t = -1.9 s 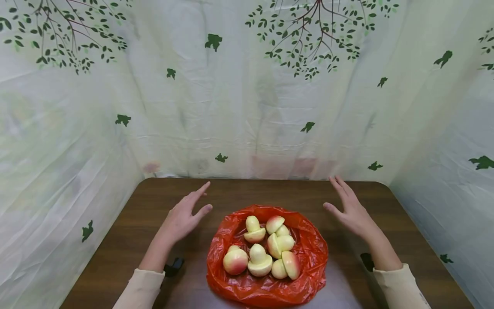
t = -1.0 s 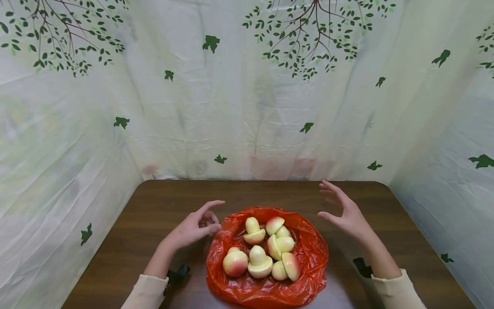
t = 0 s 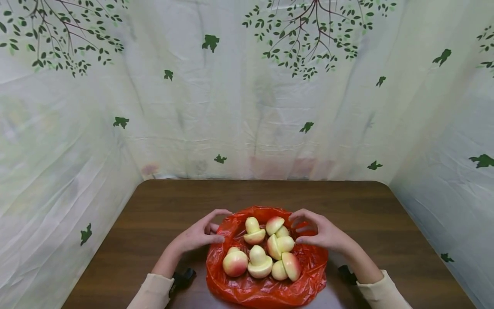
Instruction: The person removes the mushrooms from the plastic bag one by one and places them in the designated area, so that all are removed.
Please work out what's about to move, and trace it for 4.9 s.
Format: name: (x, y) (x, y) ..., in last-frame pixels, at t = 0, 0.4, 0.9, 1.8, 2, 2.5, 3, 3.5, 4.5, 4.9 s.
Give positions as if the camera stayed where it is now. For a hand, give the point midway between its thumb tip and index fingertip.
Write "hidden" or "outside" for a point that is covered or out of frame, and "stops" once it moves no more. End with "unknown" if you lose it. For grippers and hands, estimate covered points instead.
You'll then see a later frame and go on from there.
cream and red toy mushroom: (279, 246) (279, 246) (279, 246) (281, 242) (282, 238) (286, 230) (296, 216) (307, 203) (313, 187) (312, 185)
left hand: (221, 225) (219, 229) (220, 233) stops
right hand: (286, 229) (281, 235) (278, 241) (279, 238) (280, 235) (285, 226) (297, 215) (308, 204) (312, 187) (311, 185)

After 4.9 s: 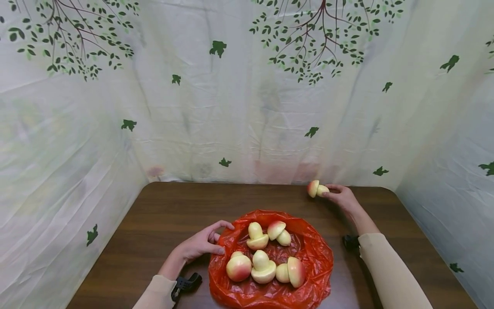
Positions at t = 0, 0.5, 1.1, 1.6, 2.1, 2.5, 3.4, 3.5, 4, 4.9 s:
right hand: (316, 190) (315, 188) (316, 187) (322, 183) (328, 179) (316, 183) (279, 212) (276, 216) (271, 225) (269, 235)

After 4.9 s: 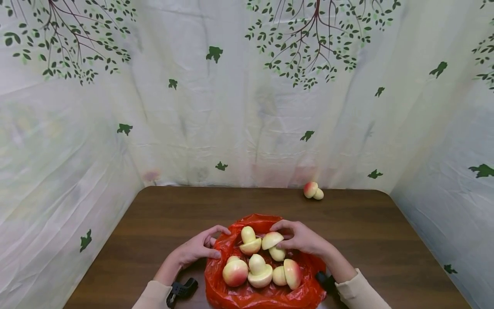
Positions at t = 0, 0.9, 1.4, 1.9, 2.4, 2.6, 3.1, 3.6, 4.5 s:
cream and red toy mushroom: (274, 245) (296, 214) (315, 204) (330, 195) stops
right hand: (266, 238) (291, 208) (312, 198) (327, 190) (328, 189) (329, 189) (326, 190) (325, 189) (332, 181)

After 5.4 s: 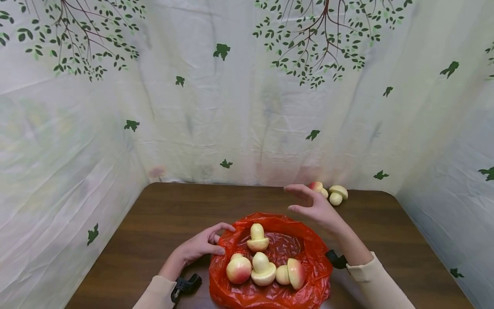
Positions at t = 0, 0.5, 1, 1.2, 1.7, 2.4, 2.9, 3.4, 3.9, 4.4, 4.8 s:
cream and red toy mushroom: (258, 238) (258, 238) (258, 238) (257, 240) (257, 242) (259, 239) (268, 231) (288, 217) (314, 206) (339, 199) (353, 200)
right hand: (280, 198) (258, 217) (250, 229) (248, 232) (248, 237) (251, 234) (262, 225) (282, 212) (309, 202) (334, 195) (348, 195)

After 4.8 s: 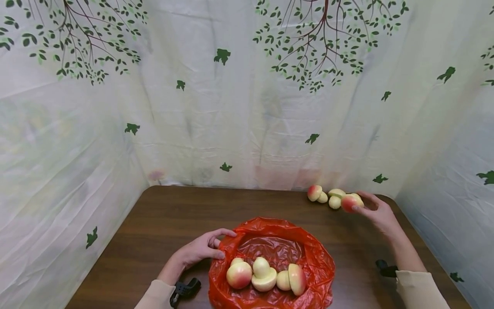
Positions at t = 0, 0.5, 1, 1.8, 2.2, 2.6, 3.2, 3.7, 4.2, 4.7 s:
right hand: (347, 198) (348, 203) (346, 201) (344, 198) (346, 195) (347, 193) (340, 206) (316, 229) (291, 258) (283, 273)

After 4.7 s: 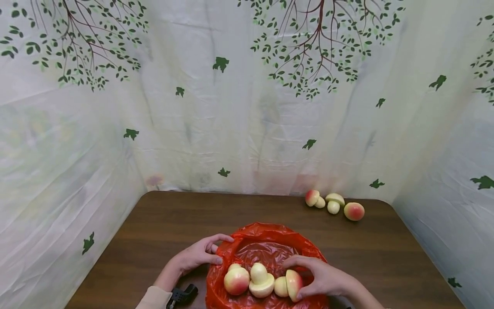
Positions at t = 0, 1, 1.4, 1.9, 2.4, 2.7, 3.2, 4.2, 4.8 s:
cream and red toy mushroom: (289, 286) (314, 229) (320, 219) (319, 217) stops
right hand: (281, 278) (309, 226) (314, 215) (313, 213) (311, 213) (312, 213) (312, 210) (317, 204) (310, 206)

